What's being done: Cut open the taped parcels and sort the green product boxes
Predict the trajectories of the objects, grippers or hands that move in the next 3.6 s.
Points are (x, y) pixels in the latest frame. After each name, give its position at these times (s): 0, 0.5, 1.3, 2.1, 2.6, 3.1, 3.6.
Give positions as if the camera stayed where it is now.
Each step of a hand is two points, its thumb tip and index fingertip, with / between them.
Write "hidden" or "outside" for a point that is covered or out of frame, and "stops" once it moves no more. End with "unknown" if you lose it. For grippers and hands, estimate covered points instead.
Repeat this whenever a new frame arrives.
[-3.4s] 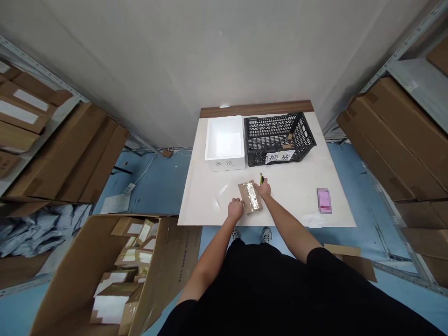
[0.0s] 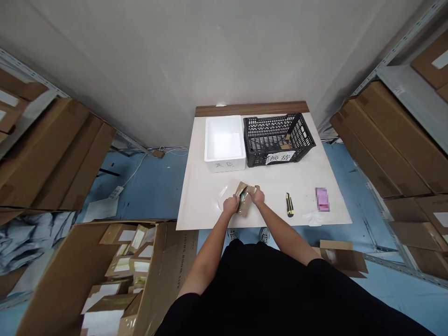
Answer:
left hand: (238, 197)/(234, 197) (233, 196)/(235, 201) (236, 206)/(240, 200) (241, 220)/(243, 215) (240, 215)/(242, 216) (241, 214)/(245, 212) (242, 214)/(245, 211)
right hand: (249, 191)/(254, 187) (244, 198)/(256, 187) (258, 199)/(260, 193) (248, 201)/(244, 198) (248, 189)/(246, 180) unknown

